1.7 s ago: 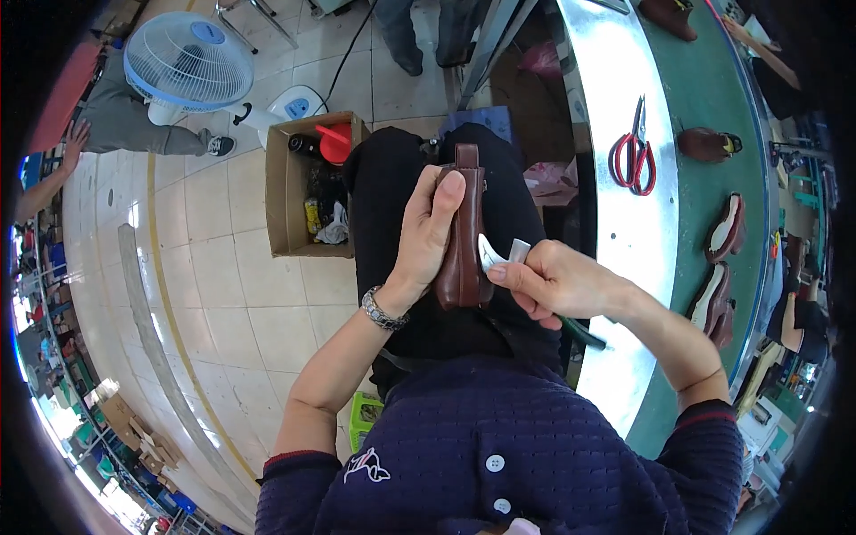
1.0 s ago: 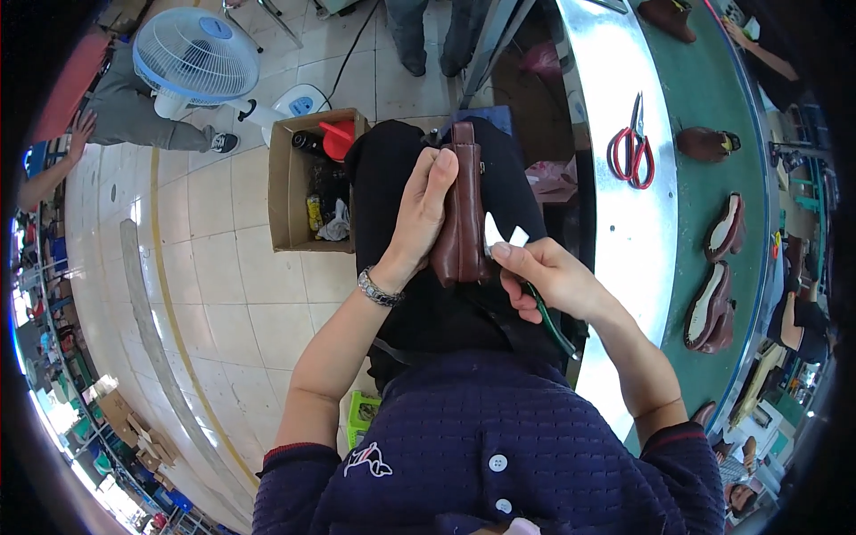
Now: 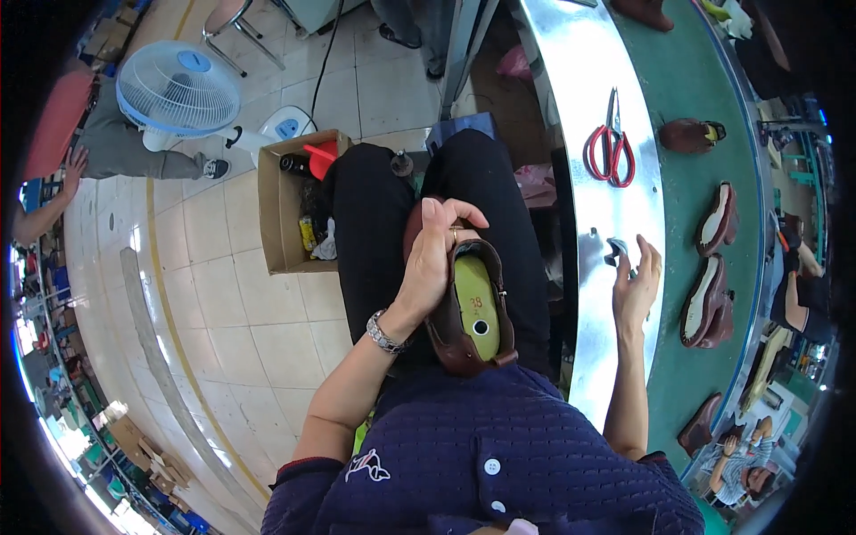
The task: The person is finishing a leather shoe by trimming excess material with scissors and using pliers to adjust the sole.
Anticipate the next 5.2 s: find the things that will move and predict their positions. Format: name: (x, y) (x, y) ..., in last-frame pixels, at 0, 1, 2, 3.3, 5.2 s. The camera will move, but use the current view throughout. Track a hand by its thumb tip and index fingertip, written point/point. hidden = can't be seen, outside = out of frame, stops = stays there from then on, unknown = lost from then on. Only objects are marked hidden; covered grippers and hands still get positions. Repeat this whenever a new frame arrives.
brown leather ankle boot: (464, 297) (689, 174) (712, 194) stops
brown leather ankle boot: (689, 135) hidden (702, 146) (477, 153) (403, 221)
green-handled lasting pliers: (621, 270) (608, 263) (608, 263) (608, 263) (258, 48)
left hand: (423, 198)/(482, 230) (383, 119)/(451, 139) (409, 154)/(437, 168) (482, 242)/(439, 117) (390, 159)/(393, 140)
right hand: (624, 254)/(637, 236) (686, 250)/(673, 235) (678, 133)/(690, 136) (601, 31)/(567, 35) (447, 168)/(416, 78)

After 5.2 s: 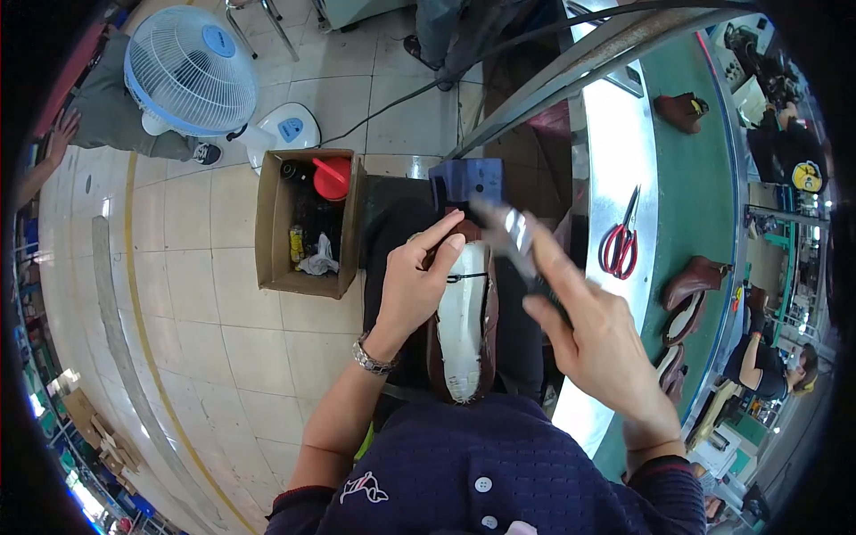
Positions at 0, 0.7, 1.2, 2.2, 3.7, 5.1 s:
brown leather ankle boot: (463, 310) (466, 313) (468, 312) (479, 342) (523, 206) (533, 220)
green-handled lasting pliers: (532, 267) (632, 313) (643, 347) (643, 347) (671, 347) (720, 315)
red-handled scissors: (622, 239) (622, 239) (625, 243) (606, 306) (630, 228) (630, 228)
black zip tie: (463, 277) (463, 277) (463, 277) (451, 328) hidden hidden
left hand: (455, 241)/(457, 217) (470, 236)/(467, 214) (453, 277)/(448, 247) (438, 327)/(442, 331) (549, 183)/(536, 162) (533, 249)/(549, 204)
right hand: (535, 297)/(540, 214) (604, 318)/(634, 294) (612, 257)/(619, 254) (590, 299)/(592, 300) (633, 317)/(626, 307) (603, 272)/(599, 225)

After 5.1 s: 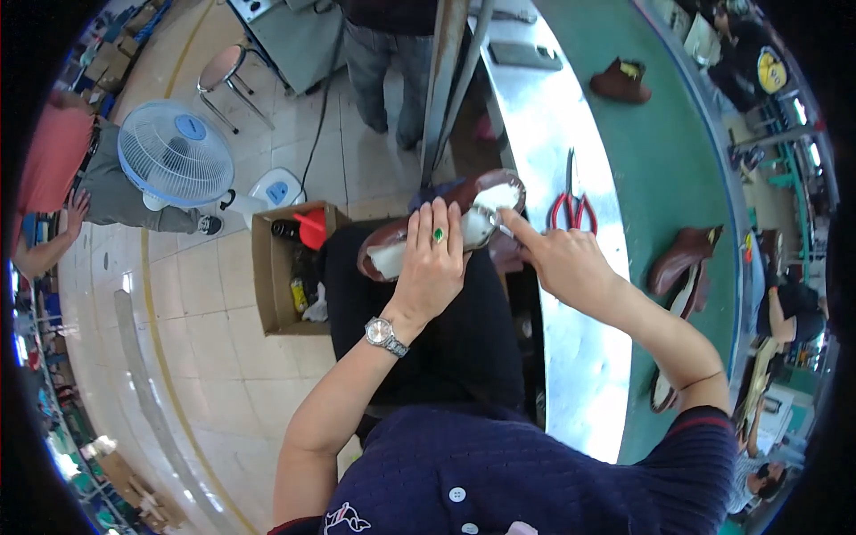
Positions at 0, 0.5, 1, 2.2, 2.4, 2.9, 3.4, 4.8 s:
brown leather ankle boot: (448, 225) (450, 226) (442, 233) (446, 230) (438, 235) (401, 313) (411, 312) (397, 318)
green-handled lasting pliers: (515, 234) (506, 210) (472, 224) (364, 256) (334, 265) (369, 356) (317, 379) (293, 387)
left hand: (460, 253)/(453, 205) (467, 248)/(459, 209) (459, 253)/(458, 218) (418, 283)/(402, 235) (411, 287)/(372, 221) (356, 303)/(396, 283) (365, 287)/(392, 260) (374, 344)/(384, 303)
right hand: (533, 255)/(510, 209) (528, 209)/(525, 169) (516, 220)/(526, 166) (458, 270)/(447, 211) (446, 271)/(437, 207) (472, 349)/(449, 298) (458, 346)/(380, 336) (414, 340)/(357, 309)

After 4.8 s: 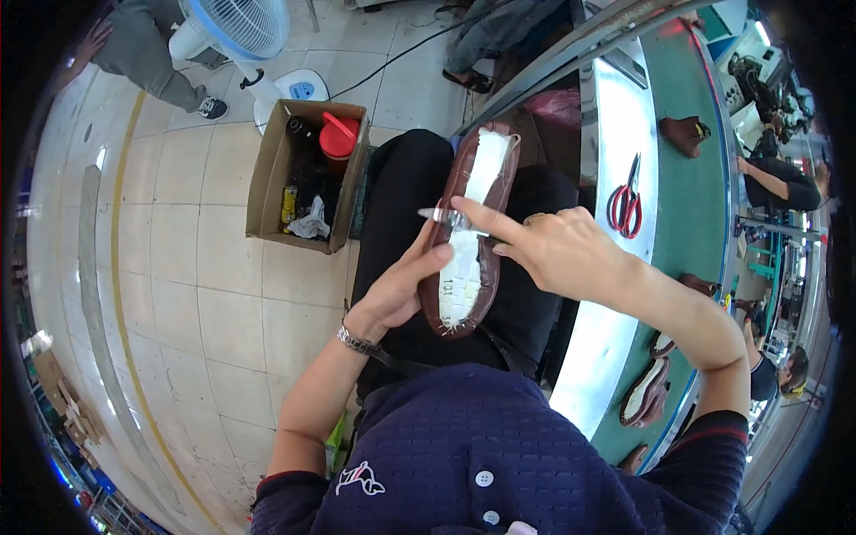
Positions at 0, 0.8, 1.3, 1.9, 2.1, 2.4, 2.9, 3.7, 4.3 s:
brown leather ankle boot: (471, 230) (493, 227) (524, 225) (550, 266) (549, 267) (542, 263) (525, 290) (721, 349) (707, 244)
green-handled lasting pliers: (481, 227) (503, 183) (582, 280) (547, 326) (546, 323) (543, 316) (598, 310) (623, 305) (623, 305)
left hand: (450, 248)/(451, 213) (490, 218)/(476, 196) (484, 309)/(463, 172) (529, 219)/(510, 212) (530, 226)/(508, 217) (524, 223)/(504, 206) (471, 179)/(505, 233) (677, 212)/(655, 300) (531, 164)/(550, 204)
right hand: (509, 252)/(466, 194) (518, 208)/(486, 149) (576, 287)/(564, 262) (532, 313)/(536, 352) (524, 317)/(548, 345) (523, 316)/(536, 333) (597, 295)/(589, 312) (564, 269)/(535, 274) (677, 254)/(666, 248)

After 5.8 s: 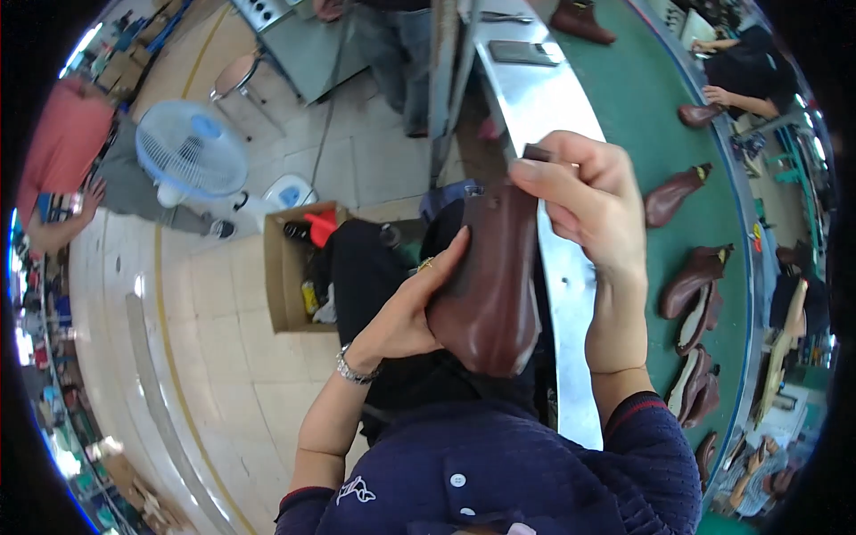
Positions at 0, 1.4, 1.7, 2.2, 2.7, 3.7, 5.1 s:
brown leather ankle boot: (488, 274) (418, 303) (408, 300) (405, 312) (408, 290) (421, 294) (408, 289)
green-handled lasting pliers: (613, 298) (613, 298) (613, 298) (613, 298) (613, 298) (416, 232) (388, 157)
left hand: (473, 338)/(468, 231) (408, 283)/(406, 258) (379, 275)/(389, 253) (334, 197)/(392, 202) (350, 189)/(383, 192) (382, 219)/(388, 199) (376, 220)/(381, 198)
right hand: (518, 164)/(522, 180) (412, 321)/(393, 246) (438, 372)/(433, 271) (392, 325)/(417, 258) (531, 269)/(536, 253) (421, 250)/(430, 214) (412, 231)/(395, 160)

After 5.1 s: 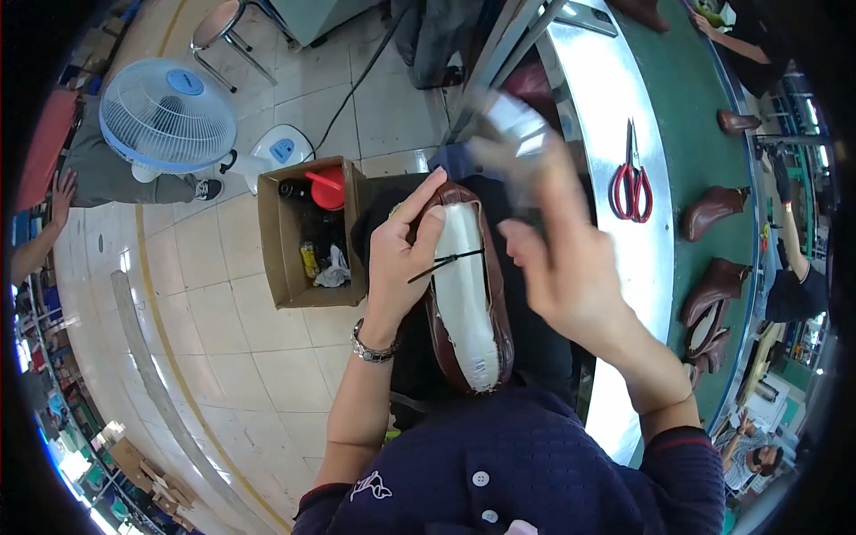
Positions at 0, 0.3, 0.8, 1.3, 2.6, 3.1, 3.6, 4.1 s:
brown leather ankle boot: (464, 288) (461, 291) (451, 290) (454, 292) (458, 287) (458, 287) (453, 287) (521, 213)
green-handled lasting pliers: (524, 167) (473, 207) (643, 270) (634, 297) (634, 297) (634, 297) (639, 272) (648, 276)
red-handled scissors: (630, 178) (630, 178) (630, 178) (626, 176) (630, 255) (637, 185) stops
black zip tie: (451, 259) (451, 259) (451, 259) (451, 259) (454, 258) (249, 286) hidden hidden
left hand: (436, 211)/(437, 180) (429, 221)/(422, 184) (426, 207)/(427, 183) (454, 188)/(454, 181) (437, 255)/(431, 242) (224, 260)/(216, 255) (430, 317)/(415, 333) (549, 216)/(548, 161)
right hand: (501, 241)/(493, 150) (491, 244)/(470, 163) (631, 283)/(650, 257) (626, 194)/(639, 186) (622, 238)/(614, 248) (635, 188)/(649, 184) (626, 260)/(651, 250) (637, 283)/(644, 270)

